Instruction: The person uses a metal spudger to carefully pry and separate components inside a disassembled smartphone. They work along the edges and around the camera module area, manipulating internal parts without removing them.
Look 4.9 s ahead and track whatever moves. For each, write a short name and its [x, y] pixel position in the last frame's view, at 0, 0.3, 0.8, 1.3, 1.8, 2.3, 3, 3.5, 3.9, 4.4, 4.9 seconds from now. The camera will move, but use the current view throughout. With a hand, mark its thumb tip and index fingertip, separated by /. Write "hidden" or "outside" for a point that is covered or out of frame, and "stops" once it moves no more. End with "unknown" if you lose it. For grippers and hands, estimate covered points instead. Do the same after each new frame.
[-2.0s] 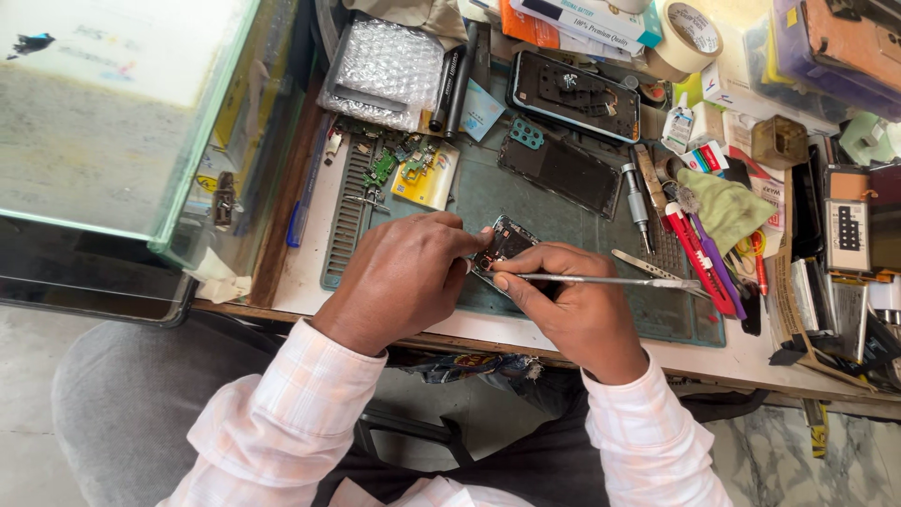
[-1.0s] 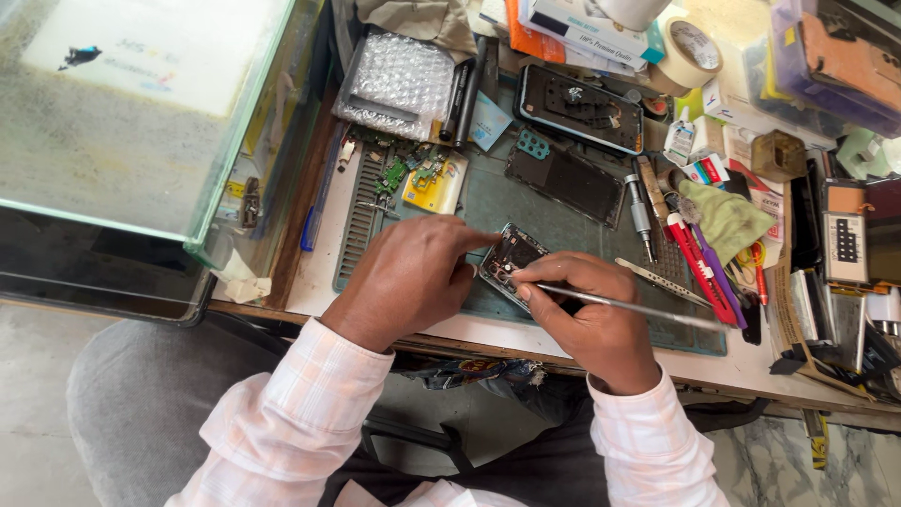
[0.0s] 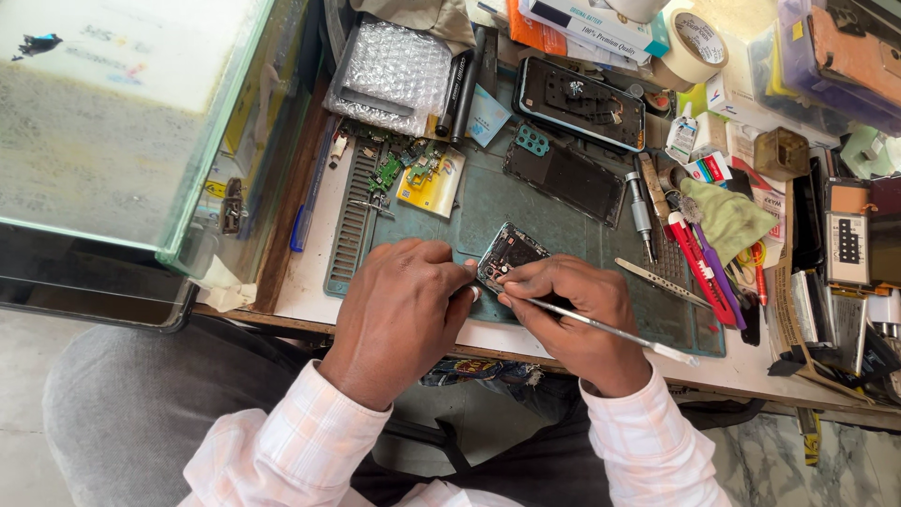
metal spudger: [591, 323] [591, 300] [595, 311] [591, 312] [590, 308] [574, 321] [578, 317] [593, 319] [585, 338] [575, 322] [585, 326]

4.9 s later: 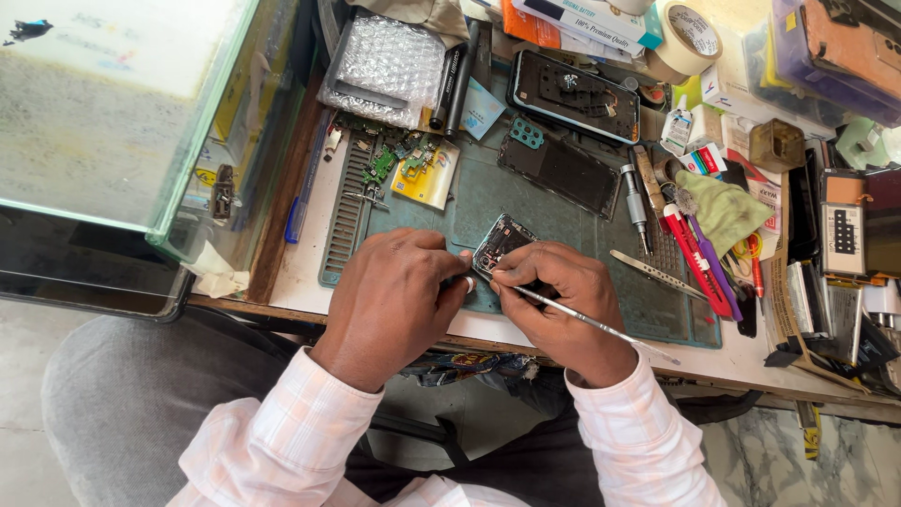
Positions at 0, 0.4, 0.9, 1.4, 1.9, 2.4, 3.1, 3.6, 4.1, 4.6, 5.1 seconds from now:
metal spudger: [580, 317] [579, 320] [578, 317] [583, 317] [579, 309] [576, 309] [570, 311] [580, 311] [590, 299] stops

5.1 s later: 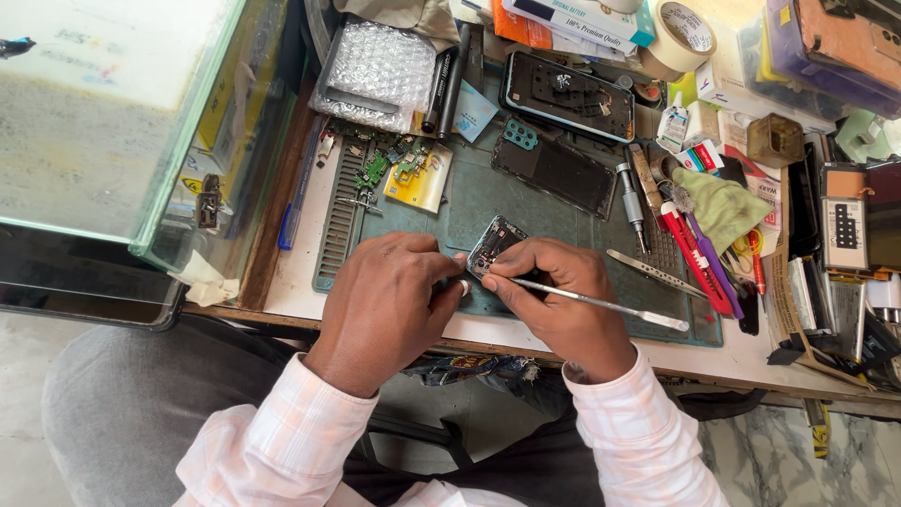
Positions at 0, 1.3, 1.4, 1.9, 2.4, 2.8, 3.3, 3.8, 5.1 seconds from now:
metal spudger: [581, 297] [591, 284] [591, 283] [562, 263] [541, 231] [535, 292] [558, 323] [589, 318] [679, 346]
opened smartphone with exposed circuit board: [504, 249] [504, 249] [504, 249] [504, 249] [504, 249] [510, 256] [543, 277] [555, 279] [578, 279]
left hand: [459, 289]/[453, 269] [454, 245]/[457, 242] [449, 248]/[453, 244] [458, 384]/[449, 373] [437, 386]/[444, 375] [433, 395]/[445, 382] [437, 387]/[433, 377] [431, 385]/[425, 374] [464, 291]/[487, 228]
right hand: [488, 281]/[498, 276] [504, 264]/[511, 256] [504, 263]/[509, 256] [502, 253]/[503, 243] [520, 230]/[518, 226] [498, 278]/[531, 266] [515, 309]/[550, 264] [543, 305]/[572, 277] [608, 333]/[611, 321]

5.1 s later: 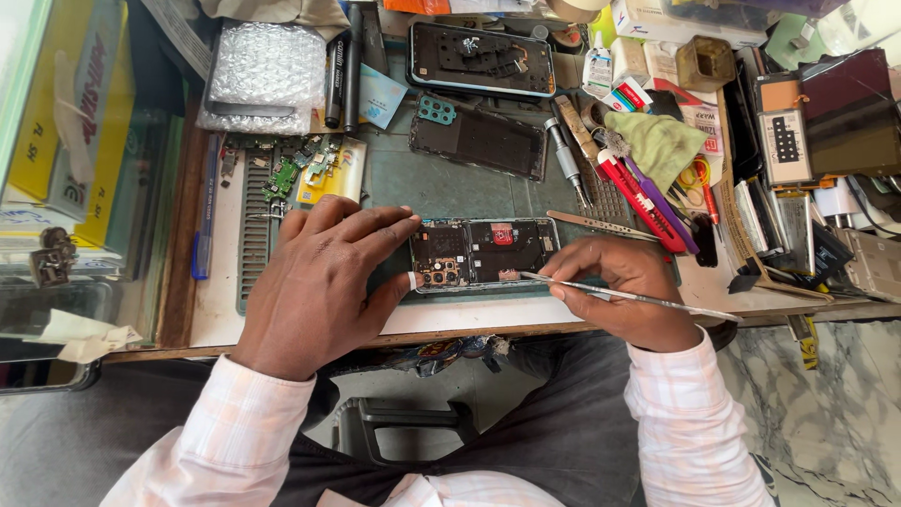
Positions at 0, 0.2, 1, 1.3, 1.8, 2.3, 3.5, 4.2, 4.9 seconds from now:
metal spudger: [629, 296] [630, 297] [661, 296] [621, 293] [586, 281] [589, 276] [563, 281] [519, 326] [515, 334]
opened smartphone with exposed circuit board: [484, 255] [485, 254] [494, 253] [480, 256] [476, 259] [472, 259] [450, 263] [441, 265] [429, 265]
left hand: [404, 285]/[413, 217] [406, 286]/[407, 211] [405, 284]/[411, 213] [405, 277]/[412, 219] [400, 280]/[412, 217] [401, 281]/[411, 219] [401, 277]/[412, 217] [393, 263]/[410, 218] [396, 265]/[413, 216]
right hand: [562, 297]/[561, 285] [563, 300]/[565, 290] [589, 302]/[599, 295] [551, 302]/[557, 295] [519, 298]/[531, 289] [521, 294]/[532, 286] [487, 298]/[504, 289] [445, 305]/[460, 299] [437, 301]/[457, 298]

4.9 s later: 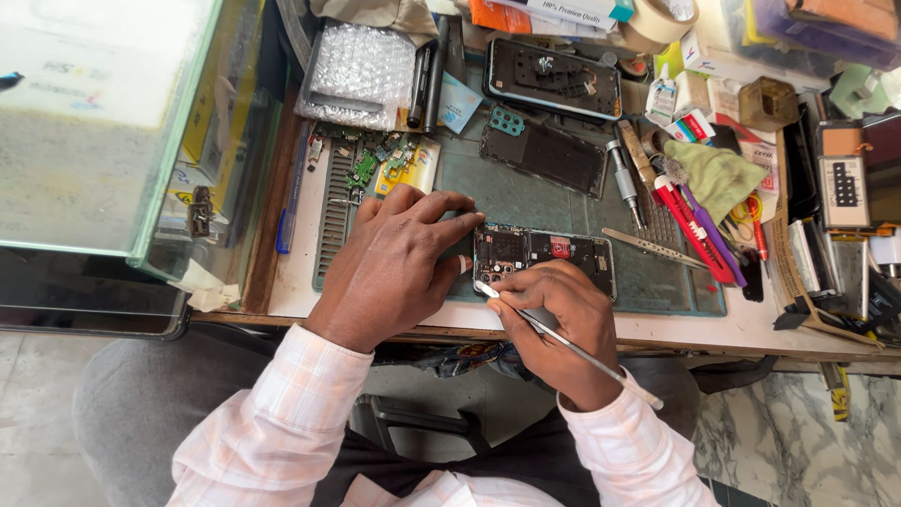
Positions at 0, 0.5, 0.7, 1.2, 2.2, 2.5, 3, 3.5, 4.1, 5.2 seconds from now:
metal spudger: [567, 344] [574, 334] [571, 338] [556, 346] [573, 337] [561, 344] [561, 333] [547, 317] [564, 320] [564, 318]
right hand: [493, 303]/[513, 302] [492, 298]/[518, 299] [493, 300]/[517, 302] [488, 294]/[512, 297] [496, 299]/[517, 301] [488, 296]/[512, 299] [486, 287]/[509, 288] [484, 270]/[505, 273] [483, 280]/[503, 281] [487, 277]/[509, 281]

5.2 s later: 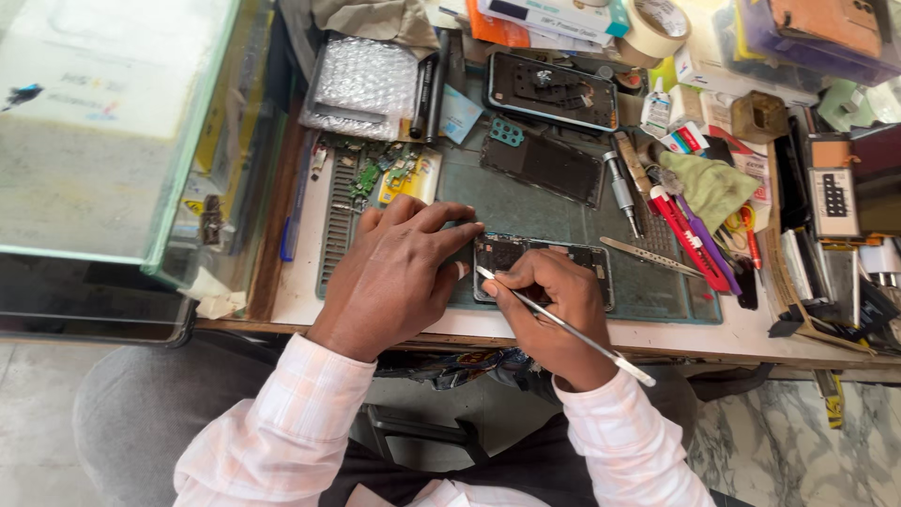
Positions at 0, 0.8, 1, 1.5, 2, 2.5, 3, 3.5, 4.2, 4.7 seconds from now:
metal spudger: [565, 325] [553, 316] [556, 310] [544, 310] [564, 319] [565, 311] [564, 315] [561, 317] [550, 311] [554, 305]
right hand: [489, 286]/[510, 290] [484, 268]/[502, 270] [485, 269]/[502, 272] [483, 270]/[501, 269] [487, 280]/[509, 285] [486, 276]/[502, 279] [488, 276]/[507, 279] [486, 277]/[502, 278] [483, 272]/[498, 268] [482, 267]/[493, 262]

